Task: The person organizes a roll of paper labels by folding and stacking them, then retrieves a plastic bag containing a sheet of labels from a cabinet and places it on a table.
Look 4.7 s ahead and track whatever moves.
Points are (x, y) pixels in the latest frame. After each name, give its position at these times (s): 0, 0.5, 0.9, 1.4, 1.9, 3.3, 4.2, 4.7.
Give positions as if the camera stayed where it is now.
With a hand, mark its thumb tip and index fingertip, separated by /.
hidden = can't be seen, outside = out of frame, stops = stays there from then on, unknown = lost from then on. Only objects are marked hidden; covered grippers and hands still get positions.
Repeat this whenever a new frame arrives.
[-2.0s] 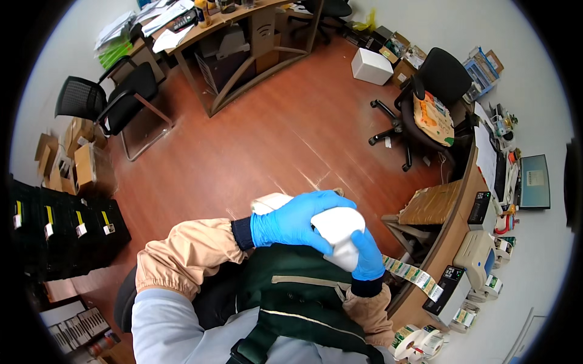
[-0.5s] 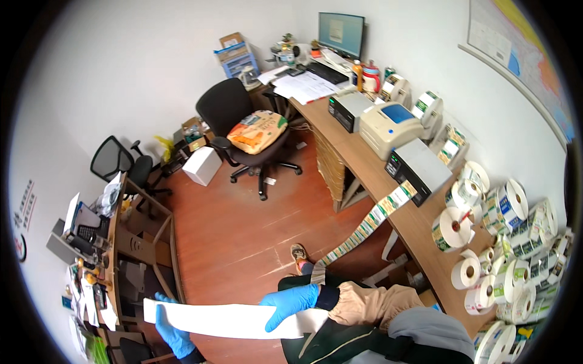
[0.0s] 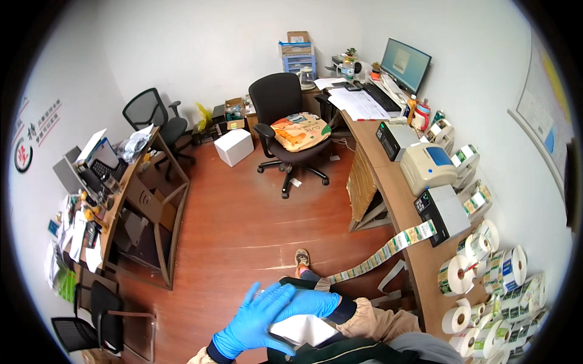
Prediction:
long white-backed strip of printed labels: (302, 329) (268, 298) (248, 299) (206, 299) (221, 302) (226, 291) (276, 312) (284, 308)
left hand: (292, 343)/(286, 287) (264, 307)/(261, 284) (232, 290)/(248, 277) (182, 295)/(188, 258) (169, 271)/(170, 261) (215, 293)/(238, 276) (225, 291)/(196, 249) (280, 320)/(270, 288)
right hand: (276, 320)/(265, 313) (274, 304)/(265, 303) (261, 313)/(254, 299) (266, 328)/(259, 317) (274, 321)/(266, 314) (266, 328)/(253, 298) (281, 319)/(270, 308) (292, 309)/(285, 299)

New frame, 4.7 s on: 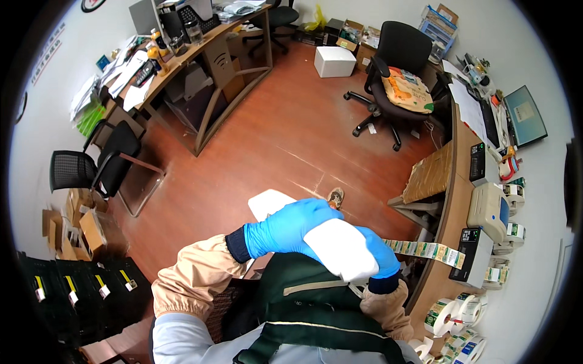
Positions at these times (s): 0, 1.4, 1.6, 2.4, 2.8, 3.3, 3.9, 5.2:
long white-backed strip of printed labels: (335, 246) (266, 191) (267, 195) (344, 267) (333, 265) (337, 229) (322, 213) (281, 215)
left hand: (326, 256)/(342, 218) (269, 172)/(294, 162) (226, 132)/(237, 117) (331, 277)/(367, 220) (332, 270)/(362, 236) (333, 239)/(349, 206) (332, 224)/(344, 200) (277, 189)/(283, 145)
right hand: (340, 251)/(335, 235) (306, 256)/(304, 230) (314, 271)/(301, 245) (341, 240)/(335, 213) (336, 252)/(328, 228) (328, 243)/(330, 221) (316, 242)/(313, 237) (291, 273)/(328, 200)

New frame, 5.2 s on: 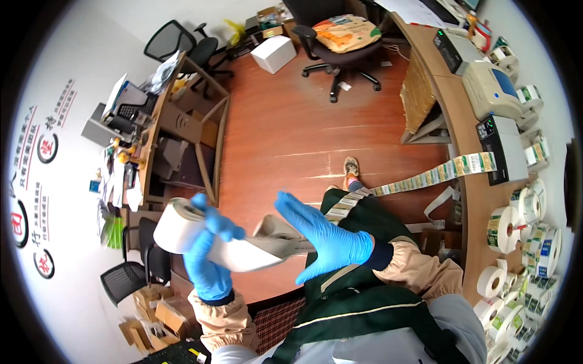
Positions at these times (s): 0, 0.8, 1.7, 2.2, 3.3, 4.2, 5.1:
long white-backed strip of printed labels: (228, 248) (287, 225) (285, 225) (278, 223) (280, 223) (272, 221) (263, 231)
left hand: (206, 234)/(200, 196) (220, 200)/(222, 195) (261, 234)/(294, 197) (290, 219)/(286, 195) (224, 197)/(228, 193) (232, 233)/(268, 193) (237, 210)/(241, 189)
right hand: (300, 277)/(283, 202) (306, 243)/(296, 238) (310, 232)/(290, 230) (295, 237)/(296, 239) (309, 244)/(296, 231) (293, 245)/(286, 248) (443, 172)/(443, 170)

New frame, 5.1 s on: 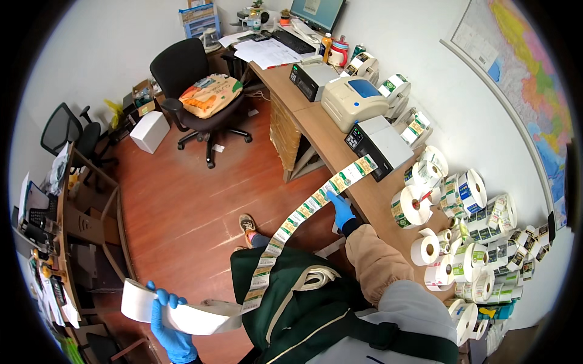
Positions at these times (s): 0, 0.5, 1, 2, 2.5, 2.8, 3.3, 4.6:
long white-backed strip of printed labels: (187, 314) (185, 313) (136, 333) (216, 294) (220, 296) (194, 301) (172, 301) (240, 268)
left hand: (156, 302)/(152, 283) (157, 302)/(151, 281) (141, 336)/(118, 301) (227, 325)/(170, 268) (216, 325)/(198, 274) (161, 309)/(185, 274) (159, 314)/(177, 285) (227, 303)/(217, 276)
right hand: (330, 194)/(330, 192) (290, 149)/(296, 139) (198, 343)/(155, 312) (216, 300)/(206, 294) (221, 271)/(209, 279) (209, 307)/(200, 302) (216, 326)/(198, 302) (244, 206)/(230, 202)

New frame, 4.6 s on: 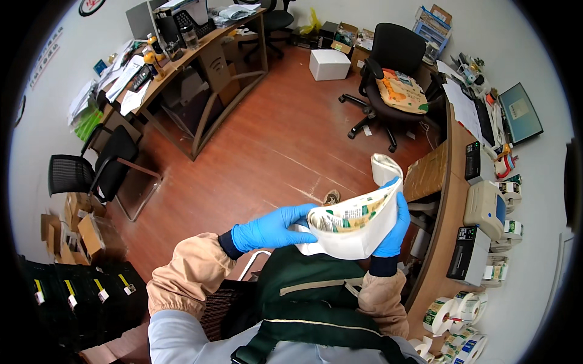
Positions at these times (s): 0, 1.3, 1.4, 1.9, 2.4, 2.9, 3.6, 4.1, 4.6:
long white-backed strip of printed labels: (351, 229) (274, 193) (277, 192) (276, 201) (262, 210) (265, 211) (322, 185) (336, 219) (330, 216)
left hand: (315, 240)/(328, 215) (263, 163)/(276, 160) (266, 164)/(279, 162) (267, 163)/(288, 154) (216, 152)/(222, 147) (219, 154)/(224, 151) (277, 133)/(289, 136) (315, 196)/(341, 198) (312, 175)/(318, 173)
right hand: (399, 197)/(388, 183) (328, 212)/(332, 206) (324, 214)/(330, 199) (281, 222)/(275, 210) (296, 246)/(282, 244) (302, 248)/(293, 241) (363, 219)/(352, 218) (349, 225)/(338, 223) (363, 271)/(359, 264)

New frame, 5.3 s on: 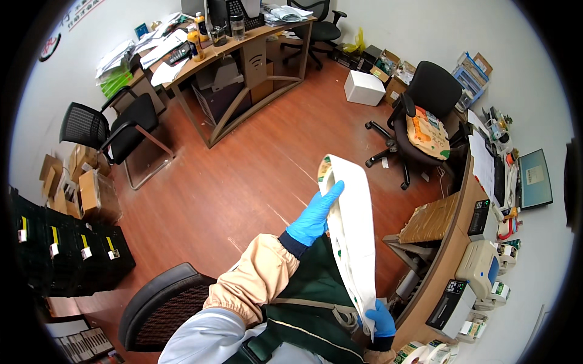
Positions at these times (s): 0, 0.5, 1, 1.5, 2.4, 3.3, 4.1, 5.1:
long white-backed strip of printed labels: (353, 232) (360, 243) (356, 243) (343, 264) (328, 254) (355, 195) (354, 199) (332, 255)
left hand: (340, 183)/(350, 182) (332, 189)/(344, 185) (323, 185)/(340, 177) (305, 228)/(319, 211) (288, 220)/(296, 211) (368, 181)/(374, 152) (368, 155)/(370, 131) (282, 231)/(293, 221)
right hand: (367, 314)/(362, 303) (400, 314)/(391, 300) (406, 318)/(396, 300) (377, 301)/(377, 293) (355, 287)/(369, 265) (345, 233)/(376, 214) (342, 257)/(356, 228) (371, 282)/(374, 271)

